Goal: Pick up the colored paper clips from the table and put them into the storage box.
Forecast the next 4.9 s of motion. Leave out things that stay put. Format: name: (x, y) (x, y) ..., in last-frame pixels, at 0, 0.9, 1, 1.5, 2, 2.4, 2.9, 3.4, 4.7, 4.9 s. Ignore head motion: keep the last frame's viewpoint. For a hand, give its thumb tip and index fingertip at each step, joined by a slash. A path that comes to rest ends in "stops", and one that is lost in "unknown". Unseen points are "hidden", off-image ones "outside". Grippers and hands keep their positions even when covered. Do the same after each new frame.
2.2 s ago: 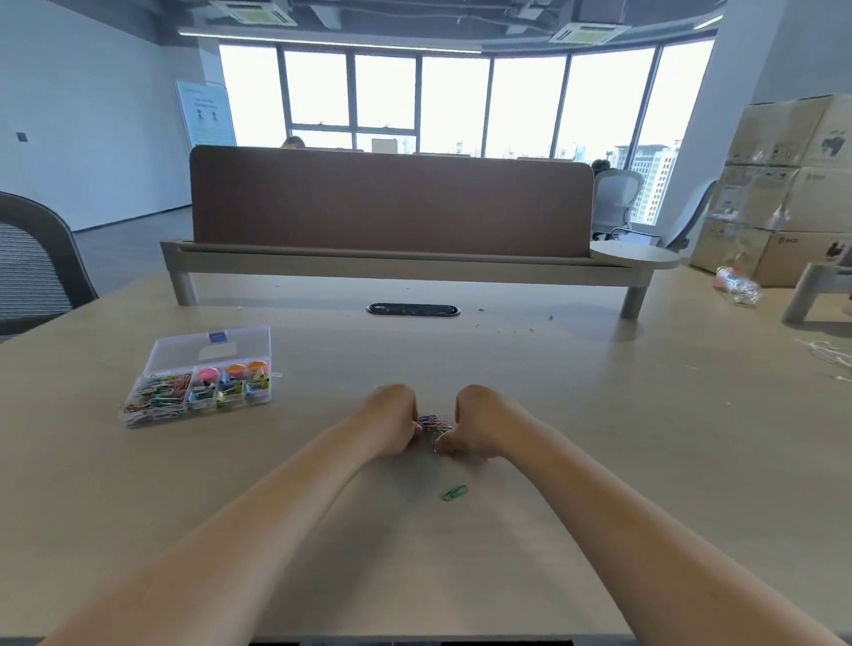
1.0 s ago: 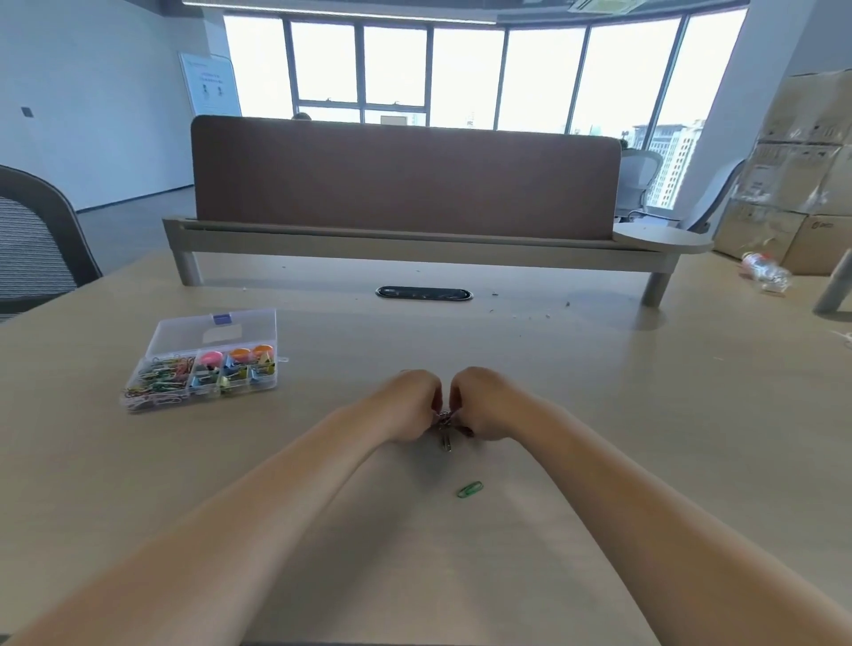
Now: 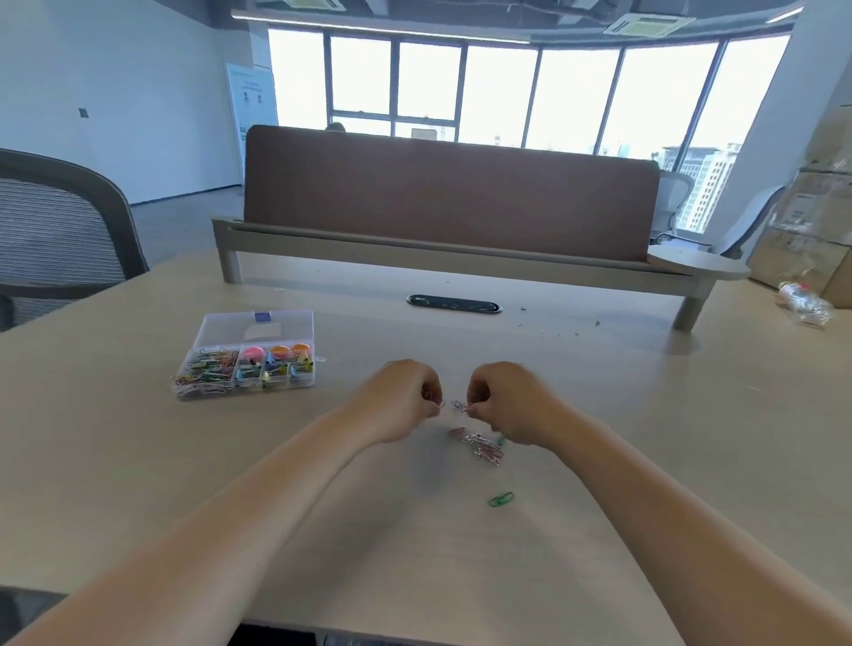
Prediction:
bunch of colored paper clips: (455, 406) (252, 345) (236, 339) (215, 356) (205, 359) (197, 360) (198, 360) (199, 363) (205, 371) (207, 368)
left hand: (436, 401)/(437, 402) (234, 341)/(234, 340) (211, 334)/(212, 333) (202, 353)/(204, 349) (186, 350)/(197, 350) (178, 335)/(189, 339) (178, 344)/(191, 345) (188, 339)/(203, 342) (194, 352)/(212, 354) (188, 340)/(209, 343)
right hand: (470, 405)/(474, 404) (273, 342)/(276, 344) (258, 336)/(262, 342) (224, 348)/(222, 348) (215, 356)/(212, 355) (216, 353)/(210, 355) (211, 353)/(205, 355) (214, 352)/(207, 355) (220, 357)/(216, 360) (223, 354)/(222, 356)

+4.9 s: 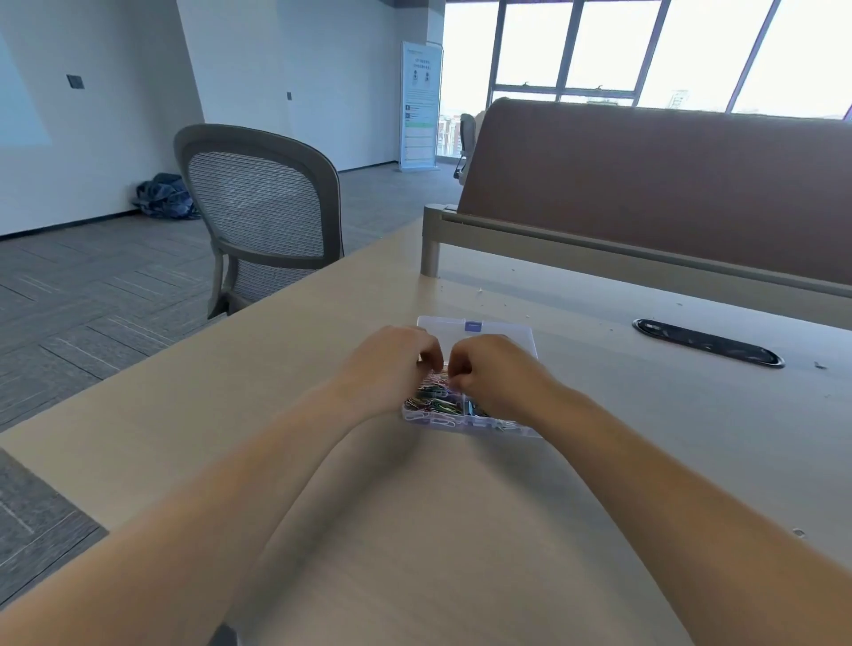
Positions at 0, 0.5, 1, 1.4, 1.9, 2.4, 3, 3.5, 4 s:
bunch of colored paper clips: hidden (830, 615) (830, 615) outside outside outside outside outside outside
left hand: (424, 358)/(441, 363) (630, 426)/(630, 431) (802, 578)/(813, 559) outside outside outside outside outside (844, 635)/(832, 625)
right hand: (453, 377)/(450, 378) (660, 439)/(652, 441) outside/(828, 541) outside outside outside outside outside outside

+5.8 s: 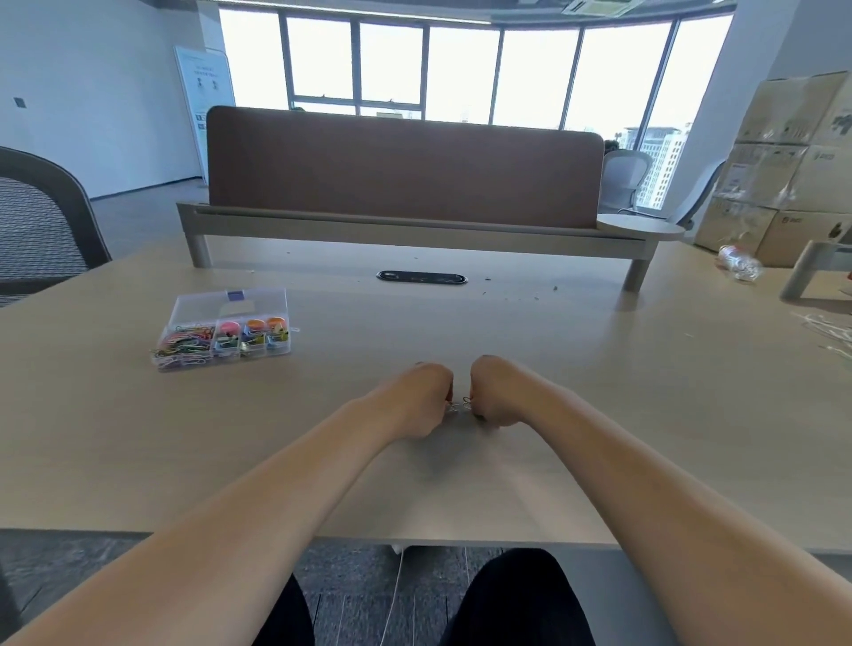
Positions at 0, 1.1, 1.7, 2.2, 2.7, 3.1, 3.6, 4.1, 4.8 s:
bunch of colored paper clips: (461, 405) (279, 329) (212, 303) (192, 320) (189, 330) (193, 330) (184, 328) (191, 325) (195, 330)
left hand: (440, 400)/(437, 405) (264, 313)/(262, 316) (181, 305)/(183, 305) (179, 318)/(187, 319) (168, 304)/(179, 305) (170, 317)/(182, 317) (162, 309)/(165, 313) (166, 315)/(179, 320) (177, 318)/(189, 318)
right hand: (473, 407)/(478, 416) (290, 332)/(296, 342) (211, 299)/(212, 301) (197, 312)/(195, 316) (197, 315)/(191, 316) (203, 311)/(179, 309) (185, 311)/(163, 309) (196, 306)/(178, 307) (199, 319)/(186, 317)

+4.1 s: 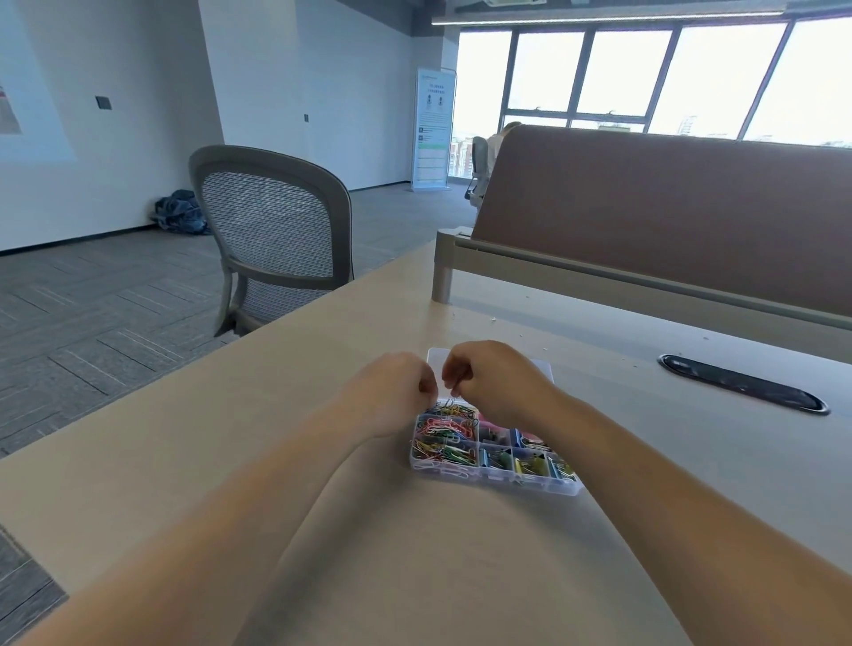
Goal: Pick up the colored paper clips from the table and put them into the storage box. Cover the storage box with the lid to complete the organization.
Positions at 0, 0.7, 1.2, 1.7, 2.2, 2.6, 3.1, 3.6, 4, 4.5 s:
clear plastic storage box with hinged lid: (493, 438) (493, 438) (493, 438) (493, 438) (497, 433) (498, 430) (505, 433) (513, 459) (516, 461) (513, 482)
left hand: (427, 388)/(437, 395) (437, 393)/(446, 392) (438, 388)/(447, 392) (444, 385)/(451, 390) (452, 355)/(446, 371) (444, 343)/(431, 349) (437, 359)/(429, 334) (412, 413)/(426, 352) (410, 408)/(420, 380) (410, 422)/(427, 416)
right hand: (460, 383)/(441, 378) (458, 398)/(441, 389) (461, 397)/(447, 398) (466, 396)/(460, 397) (530, 380)/(542, 385) (523, 361)/(550, 341) (552, 369)/(566, 325) (561, 415)/(573, 359) (565, 425)/(576, 368) (585, 454)/(568, 447)

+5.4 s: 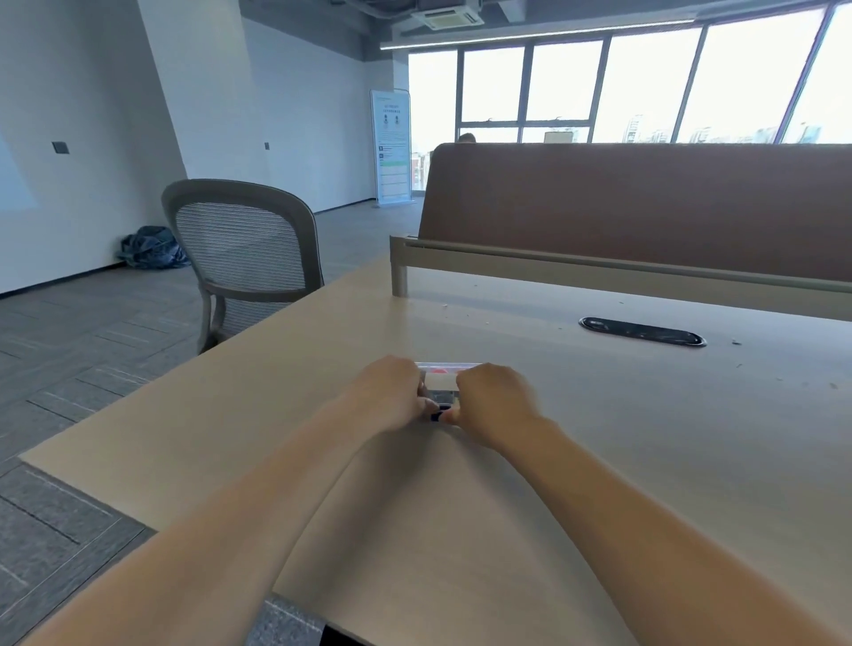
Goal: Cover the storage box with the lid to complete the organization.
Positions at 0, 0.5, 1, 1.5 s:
right hand: (441, 408)/(469, 400) (447, 409)/(466, 395) (446, 401)/(461, 384) (455, 401)/(463, 378)

